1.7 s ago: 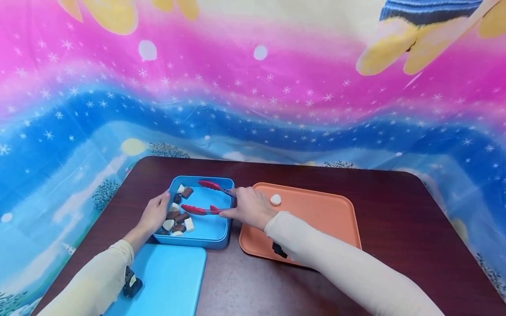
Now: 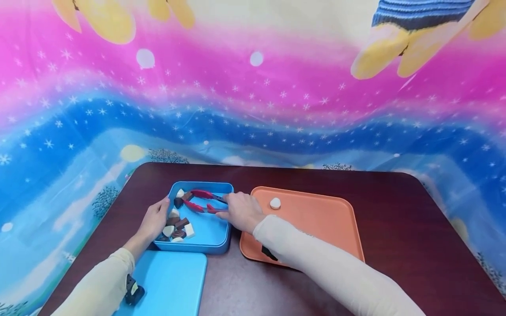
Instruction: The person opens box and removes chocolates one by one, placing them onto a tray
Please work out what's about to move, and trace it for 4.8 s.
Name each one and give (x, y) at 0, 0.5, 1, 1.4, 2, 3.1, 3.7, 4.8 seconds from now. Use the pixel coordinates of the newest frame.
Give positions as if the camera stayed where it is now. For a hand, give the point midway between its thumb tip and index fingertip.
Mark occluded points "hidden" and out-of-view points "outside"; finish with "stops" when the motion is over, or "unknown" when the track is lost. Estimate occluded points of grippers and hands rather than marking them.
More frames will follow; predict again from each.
red-tipped metal tongs: (210, 209) (213, 208) (221, 214) (231, 212) (254, 222) (295, 232) (308, 237) (331, 238)
brown rectangular chocolate: (188, 196) (186, 191) (188, 193) (195, 189) (213, 196) (253, 202) (266, 207) (292, 210)
right hand: (221, 207) (224, 206) (231, 211) (242, 210) (264, 220) (304, 231) (319, 235) (342, 238)

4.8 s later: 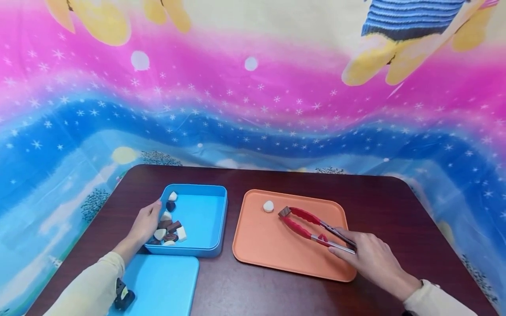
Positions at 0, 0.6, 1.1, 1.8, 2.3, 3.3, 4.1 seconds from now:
red-tipped metal tongs: (323, 241) (324, 242) (319, 237) (296, 238) (278, 241) (253, 230) (236, 228)
right hand: (334, 240) (333, 240) (331, 228) (307, 234) (288, 234) (265, 223) (248, 223)

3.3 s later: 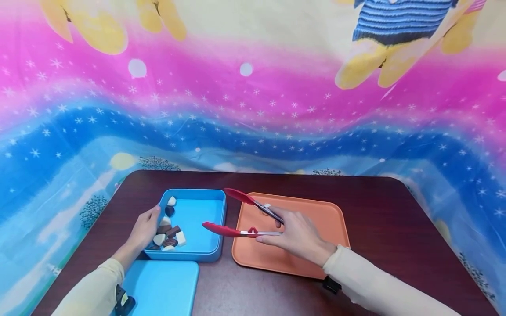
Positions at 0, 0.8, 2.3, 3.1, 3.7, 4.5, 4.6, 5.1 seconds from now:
red-tipped metal tongs: (251, 233) (234, 231) (210, 237) (213, 238) (216, 236) (228, 231) (232, 231) (248, 243)
white rectangular chocolate: (180, 237) (180, 237) (181, 236) (181, 233) (182, 227) (191, 215) (194, 214) (208, 223)
right hand: (263, 226) (246, 225) (221, 233) (223, 234) (226, 232) (239, 232) (242, 232) (259, 246)

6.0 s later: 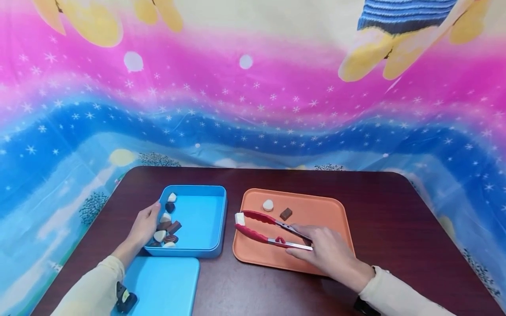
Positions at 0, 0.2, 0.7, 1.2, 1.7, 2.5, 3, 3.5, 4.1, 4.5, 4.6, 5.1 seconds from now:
red-tipped metal tongs: (280, 242) (287, 243) (308, 242) (332, 235) (342, 236) (332, 236) (321, 234) (309, 234) (291, 230) (276, 230) (273, 230) (253, 231)
white rectangular chocolate: (240, 219) (248, 219) (269, 215) (294, 207) (306, 209) stops
right hand: (290, 240) (297, 240) (319, 240) (344, 235) (352, 236) (343, 228) (335, 226) (322, 228) (303, 224) (286, 226) (282, 227) (264, 227)

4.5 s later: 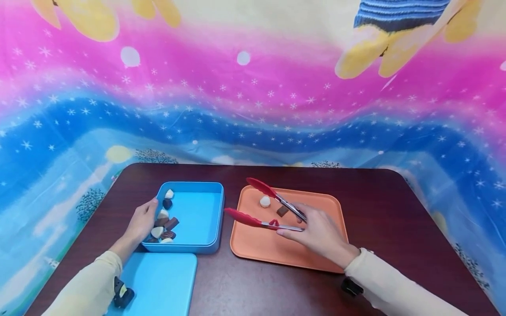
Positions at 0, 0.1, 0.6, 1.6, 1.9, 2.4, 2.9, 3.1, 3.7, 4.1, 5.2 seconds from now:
red-tipped metal tongs: (274, 226) (270, 226) (250, 227) (223, 230) (216, 231) (201, 230) (195, 229) (198, 227) (204, 227) (210, 226) (238, 228)
brown rectangular chocolate: (172, 223) (172, 223) (172, 223) (172, 223) (172, 223) (172, 223) (172, 222) (176, 221) (177, 216) (179, 212) (201, 210)
right hand: (283, 222) (279, 223) (261, 223) (235, 223) (229, 219) (213, 225) (210, 232) (213, 232) (217, 229) (221, 226) (250, 233)

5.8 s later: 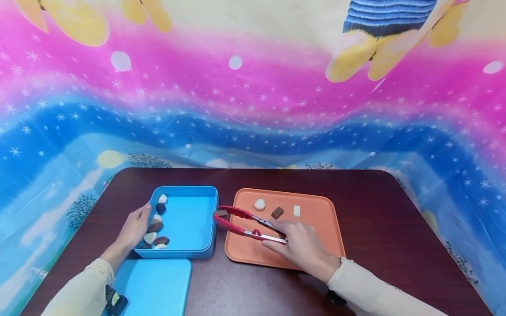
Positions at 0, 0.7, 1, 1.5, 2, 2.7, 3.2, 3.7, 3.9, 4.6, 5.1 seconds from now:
red-tipped metal tongs: (256, 234) (279, 241) (286, 240) (287, 241) (293, 247) (295, 241) (295, 246) (284, 244) (278, 243) (258, 240) (241, 236)
brown rectangular chocolate: (221, 212) (244, 218) (252, 218) (255, 220) (257, 224) (257, 218) (256, 222) stops
right hand: (267, 235) (289, 241) (296, 241) (299, 241) (305, 248) (308, 241) (307, 243) (295, 235) (291, 235) (268, 231) (251, 226)

